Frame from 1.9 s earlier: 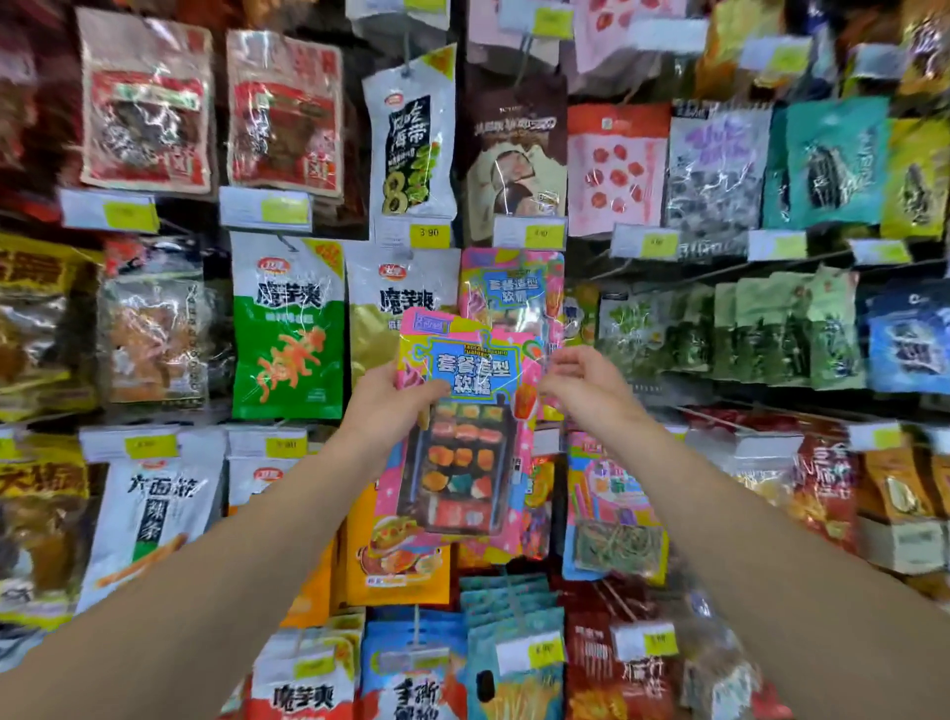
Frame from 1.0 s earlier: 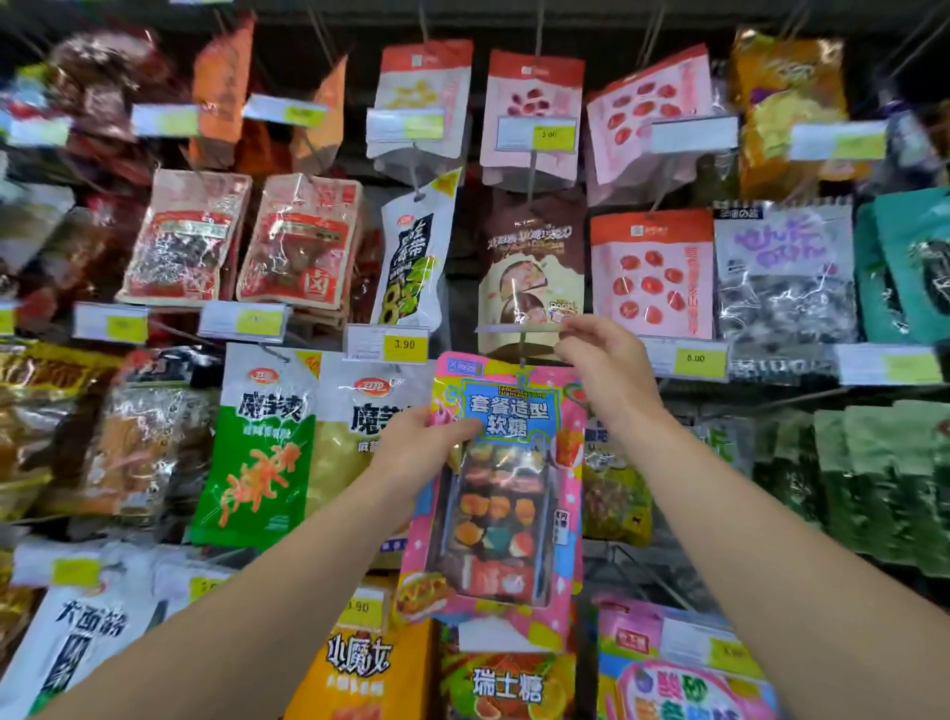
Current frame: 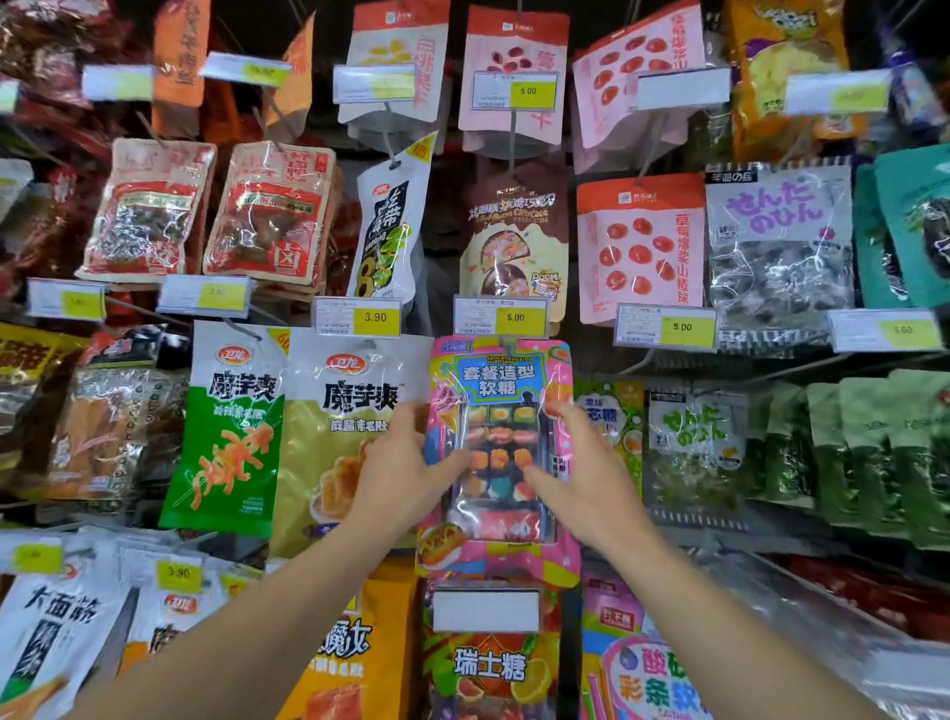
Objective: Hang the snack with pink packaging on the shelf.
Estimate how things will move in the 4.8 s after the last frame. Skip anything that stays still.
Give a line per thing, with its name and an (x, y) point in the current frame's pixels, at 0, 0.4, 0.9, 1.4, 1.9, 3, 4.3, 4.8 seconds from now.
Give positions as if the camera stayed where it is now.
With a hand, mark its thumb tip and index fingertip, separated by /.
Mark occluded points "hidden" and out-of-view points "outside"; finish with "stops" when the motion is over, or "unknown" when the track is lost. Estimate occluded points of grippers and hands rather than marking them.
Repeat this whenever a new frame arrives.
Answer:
pink gummy candy pack: (500, 460) (493, 451) (471, 448) (425, 490) stops
left hand: (470, 445)/(435, 410) (451, 487)/(450, 394) (428, 503)/(426, 435) outside unknown
right hand: (521, 461)/(544, 397) (512, 481)/(542, 412) (510, 504)/(558, 428) outside unknown

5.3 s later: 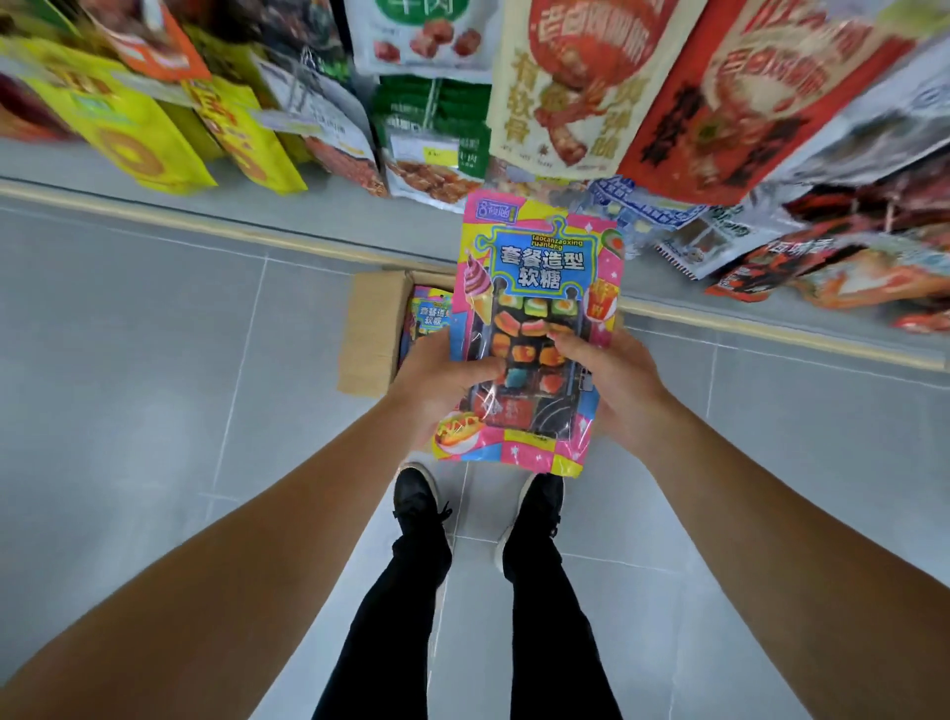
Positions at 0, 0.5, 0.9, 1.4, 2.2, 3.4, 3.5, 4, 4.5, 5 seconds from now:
pink gummy candy pack: (527, 334) outside hidden hidden hidden hidden hidden hidden hidden hidden
left hand: (500, 374)/(501, 353) outside unknown

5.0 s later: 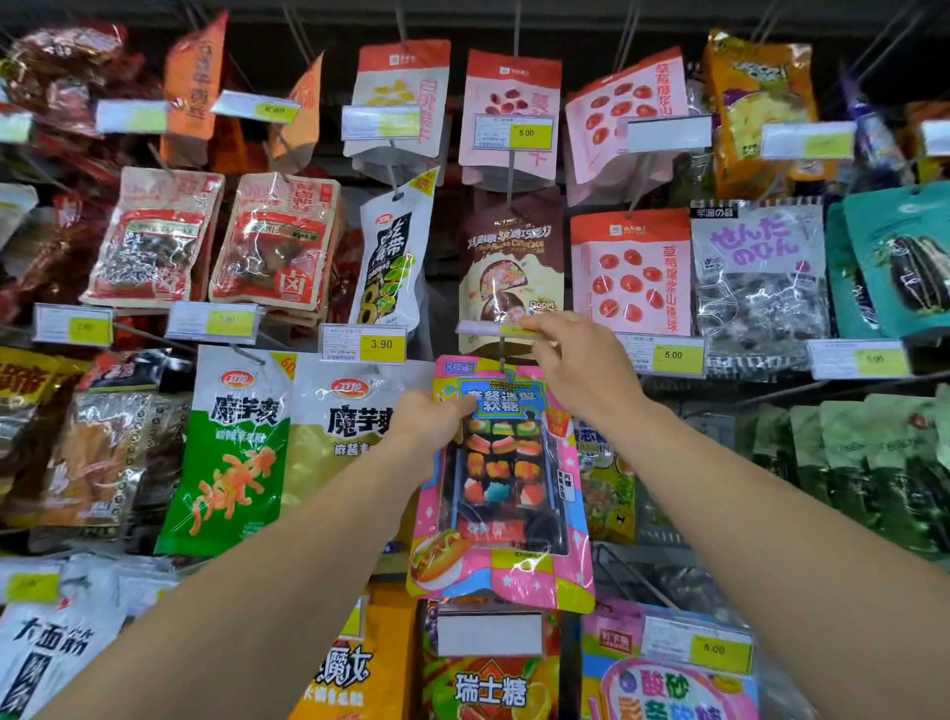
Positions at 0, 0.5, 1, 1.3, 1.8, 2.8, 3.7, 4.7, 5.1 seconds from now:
pink gummy candy pack: (502, 480) (497, 481) (493, 477) (492, 471) (465, 390) stops
left hand: (479, 399)/(472, 410) (473, 458)/(439, 425) (469, 491)/(454, 432) (463, 519)/(455, 444) (412, 573)/(407, 513) unknown
right hand: (538, 337)/(521, 315) (509, 495)/(537, 420) (502, 492)/(530, 430) (507, 498)/(537, 436) (468, 581)/(501, 511) unknown

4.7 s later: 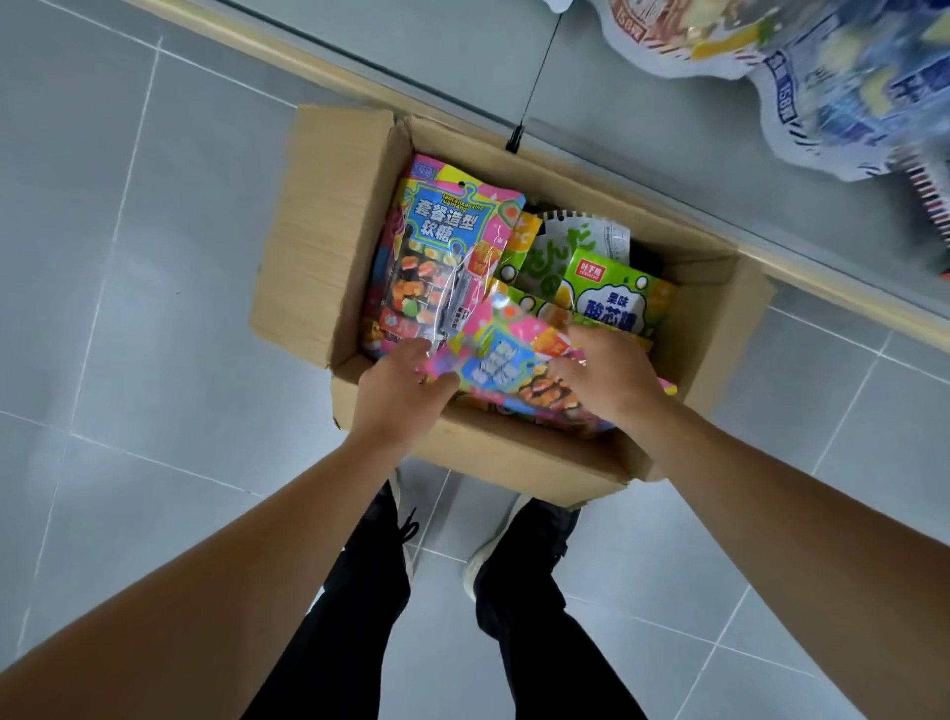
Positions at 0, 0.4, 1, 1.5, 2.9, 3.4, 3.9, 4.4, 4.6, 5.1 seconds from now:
pink gummy candy pack: (527, 371) (535, 324) (584, 390) hidden hidden hidden hidden hidden hidden hidden
left hand: (453, 375)/(434, 347) (523, 347)/(503, 353) (633, 572)/(580, 513) unknown
right hand: (553, 359)/(563, 356) (587, 300)/(575, 296) (705, 547)/(692, 467) unknown

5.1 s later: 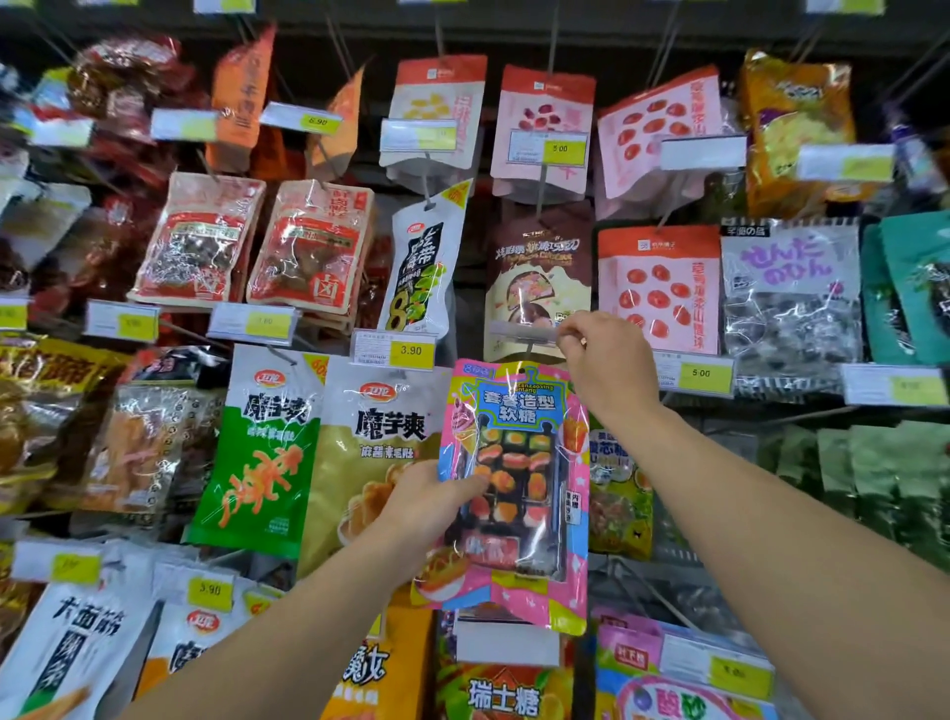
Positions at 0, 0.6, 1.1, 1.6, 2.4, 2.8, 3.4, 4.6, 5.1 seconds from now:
hinged price tag holder: (527, 331) (529, 356) stops
left hand: (492, 477)/(477, 477) (500, 471)/(492, 476) (488, 519)/(481, 460) (475, 543)/(471, 466) outside/(341, 707) outside unknown
right hand: (563, 328)/(556, 334) (575, 395)/(575, 351) (541, 520)/(572, 457) (535, 532)/(571, 460) outside outside unknown

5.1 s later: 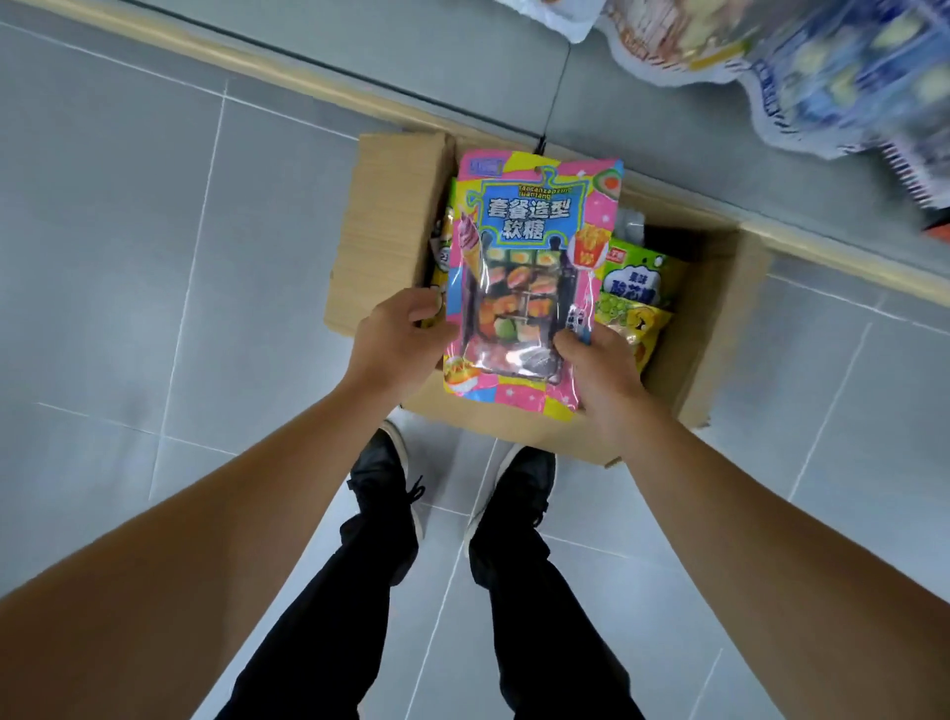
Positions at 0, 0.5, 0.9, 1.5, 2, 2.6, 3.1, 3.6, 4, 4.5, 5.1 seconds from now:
pink gummy candy pack: (525, 282) outside hidden hidden hidden hidden hidden hidden hidden hidden hidden
left hand: (456, 324)/(452, 310) (795, 616)/(713, 561) unknown
right hand: (559, 337)/(558, 347) outside/(946, 585) unknown

